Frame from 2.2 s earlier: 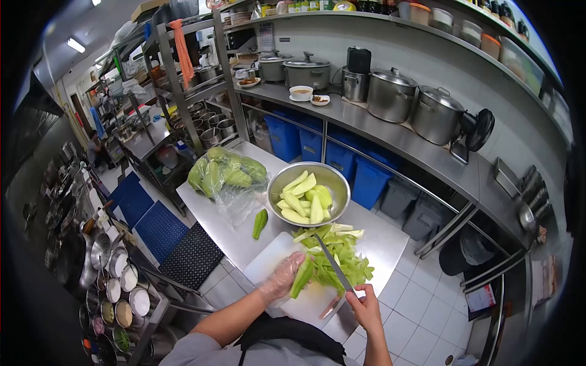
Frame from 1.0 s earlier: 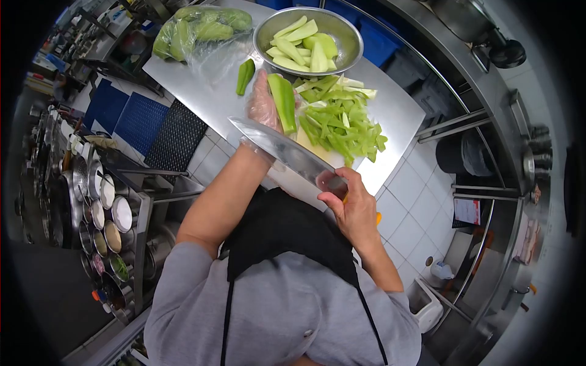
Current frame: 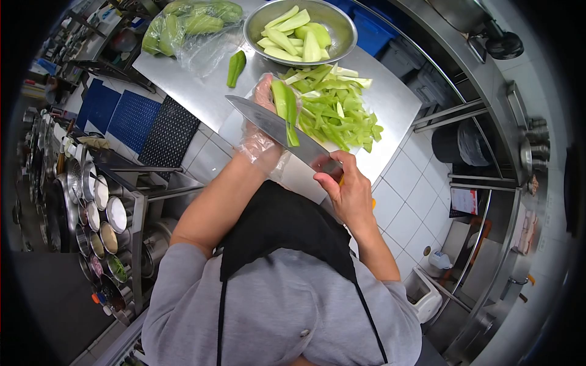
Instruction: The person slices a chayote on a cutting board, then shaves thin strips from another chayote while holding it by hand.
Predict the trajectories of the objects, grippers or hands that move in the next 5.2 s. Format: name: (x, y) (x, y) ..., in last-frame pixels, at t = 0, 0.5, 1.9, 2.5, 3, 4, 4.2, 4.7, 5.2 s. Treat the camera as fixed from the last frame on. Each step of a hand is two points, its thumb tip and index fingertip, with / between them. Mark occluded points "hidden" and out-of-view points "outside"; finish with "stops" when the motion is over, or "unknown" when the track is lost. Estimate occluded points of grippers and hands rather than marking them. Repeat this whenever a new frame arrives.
large knife with orange handle: (298, 140) (297, 148) (297, 139) (314, 112) (309, 141) (313, 116) (318, 117) (349, 124) (355, 132)
partly peeled chayote wedge: (285, 108) (285, 104) (279, 109) (299, 142) (284, 127) (304, 149) (299, 152) (338, 127) (298, 123)
left hand: (264, 74)/(277, 83) (266, 69)/(278, 79) (265, 74)/(273, 85) (289, 100)/(302, 107) (272, 92)/(285, 93) (286, 110)/(301, 109) (291, 116)/(303, 120) (341, 138)/(339, 114) (290, 94)/(310, 101)
right hand: (314, 177)/(333, 158) (318, 185)/(337, 166) (313, 169)/(333, 149) (324, 143)/(344, 132) (330, 176)/(347, 163) (323, 149)/(339, 140) (329, 149)/(347, 140) (357, 151)/(378, 142) (365, 172)/(380, 164)

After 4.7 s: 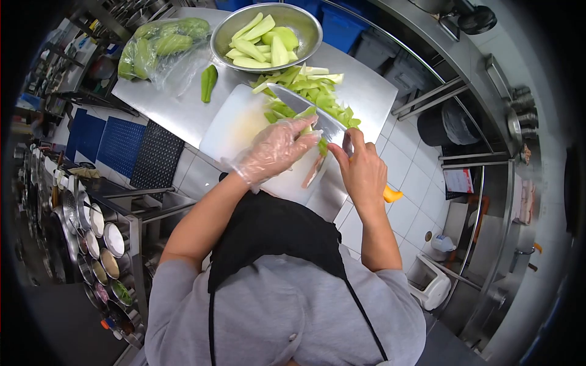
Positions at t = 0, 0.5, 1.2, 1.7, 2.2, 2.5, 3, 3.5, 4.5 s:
large knife with orange handle: (320, 122) (328, 128) (287, 143) (284, 136) (287, 132) (281, 158) (281, 157) (283, 155) (295, 117)
partly peeled chayote wedge: (309, 126) (269, 130) (270, 151) (271, 151) (258, 125) (249, 105) (247, 104) (251, 109) (265, 133)
left hand: (313, 136)/(309, 113) (258, 102)/(279, 105) (254, 104)/(271, 116) (261, 116)/(277, 131) (229, 93)/(260, 93) (221, 78)/(246, 85) (218, 76)/(244, 83) (226, 75)/(246, 82) (244, 102)/(261, 107)
right hand: (333, 147)/(352, 135) (343, 167)/(358, 157) (310, 177)/(326, 160) (304, 167)/(316, 154) (316, 170)/(322, 159) (311, 189)/(324, 169) (312, 187)/(326, 167) (314, 187)/(326, 168) (315, 152)/(323, 146)

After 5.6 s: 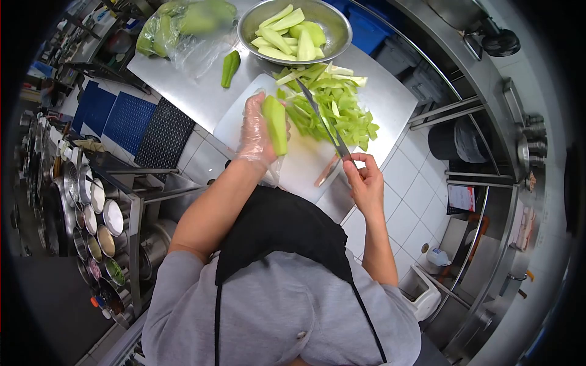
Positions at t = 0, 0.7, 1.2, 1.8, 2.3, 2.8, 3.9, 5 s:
large knife with orange handle: (328, 125) (343, 130) (374, 142) (385, 139) (385, 140) (363, 141) (365, 124) (296, 152)
partly peeled chayote wedge: (276, 124) (287, 31) stops
green chayote wedge: (230, 68) (230, 68) (230, 68) (230, 68) (231, 61) (234, 59) (268, 68) (281, 100)
left hand: (264, 93)/(281, 104) (262, 26)/(264, 30) (355, 135)/(365, 107) (328, 96)/(326, 91) (238, 70)/(235, 61) (230, 67)/(227, 55) (245, 50)/(259, 34) (272, 72)/(282, 78)
right hand: (346, 162)/(350, 160) (352, 163)/(364, 159) (373, 160)/(392, 148) (389, 175)/(407, 168) (391, 178)/(407, 171) (372, 181)/(390, 171) (366, 171)/(374, 162) (319, 195)/(342, 167)

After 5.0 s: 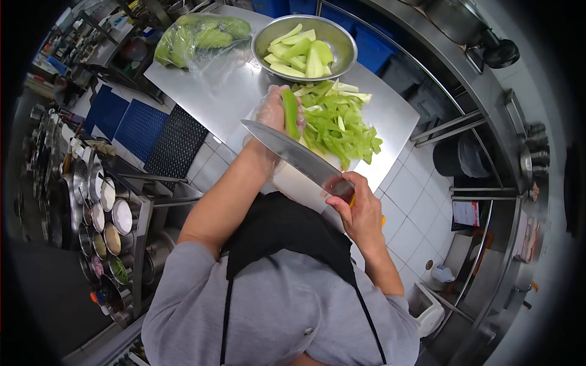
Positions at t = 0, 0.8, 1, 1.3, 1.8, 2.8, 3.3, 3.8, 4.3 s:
large knife with orange handle: (304, 161) (306, 160) (310, 155) (313, 156) (321, 145) (314, 148) (335, 148) (311, 154) (320, 146)
green chayote wedge: (291, 113) (290, 113) (296, 120) (295, 119) (305, 134) (302, 137) (295, 133) (289, 105) (296, 114)
left hand: (284, 87)/(292, 93) (282, 86)/(292, 98) (290, 92)/(297, 98) (290, 89)/(296, 96) (301, 98)/(309, 101) (292, 102)/(300, 107) (290, 106)/(301, 117) (275, 80)/(291, 88) (285, 83)/(289, 88)
right hand: (325, 201)/(347, 175) (326, 196)/(345, 176) (326, 191)/(343, 175) (333, 189)/(347, 175) (336, 178)/(351, 166) (330, 177)/(342, 171) (344, 171)/(349, 170) (336, 191)/(349, 176) (341, 186)/(359, 172)

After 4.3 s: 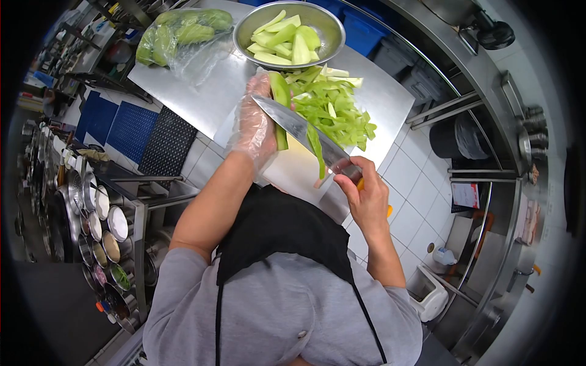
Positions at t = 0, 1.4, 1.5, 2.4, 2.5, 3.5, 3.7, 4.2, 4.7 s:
large knife with orange handle: (309, 137) (313, 138) (313, 136) (301, 157) (299, 156) (307, 138) (304, 153) (302, 152) (305, 145)
green chayote wedge: (280, 105) (282, 110) (284, 111) (269, 99) (269, 99) (279, 121) (269, 100) (271, 102) (269, 108)
left hand: (267, 73)/(273, 78) (263, 79)/(275, 80) (267, 82)/(279, 83) (259, 72)/(279, 78) (259, 72)/(278, 79) (264, 84)/(281, 90) (255, 74)/(272, 85) stops
right hand: (334, 178)/(353, 162) (335, 176)/(350, 167) (335, 175)/(350, 166) (329, 191)/(344, 174) (328, 192)/(344, 172) (328, 178)/(343, 162) (330, 186)/(344, 171) (329, 188)/(342, 171) (325, 177)/(344, 159)

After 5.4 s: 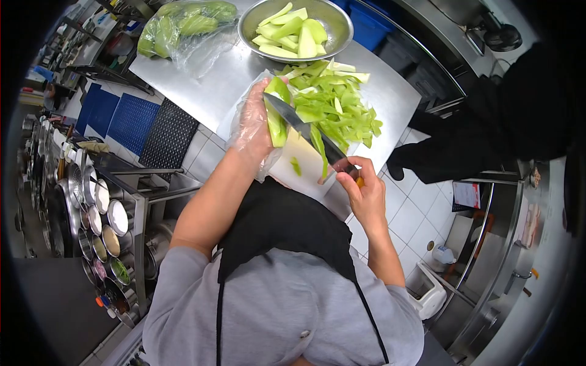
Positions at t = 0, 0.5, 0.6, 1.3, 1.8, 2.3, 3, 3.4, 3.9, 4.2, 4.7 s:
large knife with orange handle: (313, 135) (315, 123) (315, 122) (311, 129) (310, 133) (301, 118) (304, 140) (304, 149) stops
green chayote wedge: (277, 112) (286, 98) (286, 96) (275, 94) (282, 109) (292, 132) (273, 104) (266, 92) (258, 91) (263, 93) (261, 95)
left hand: (265, 79)/(284, 81) (271, 80)/(289, 79) (272, 81)/(289, 79) (256, 58)/(280, 63) (266, 70)/(283, 77) (281, 86)/(295, 88) (261, 74)/(279, 81) (257, 64)/(277, 69) (249, 62)/(268, 68) (258, 62)/(277, 72) (257, 63)/(273, 75)
right hand: (336, 175)/(349, 163) (334, 166)/(351, 153) (334, 163)/(352, 150) (335, 173)/(351, 157) (326, 170)/(345, 153) (320, 157)/(335, 144) (334, 179)/(347, 165) (333, 187)/(350, 168) stops

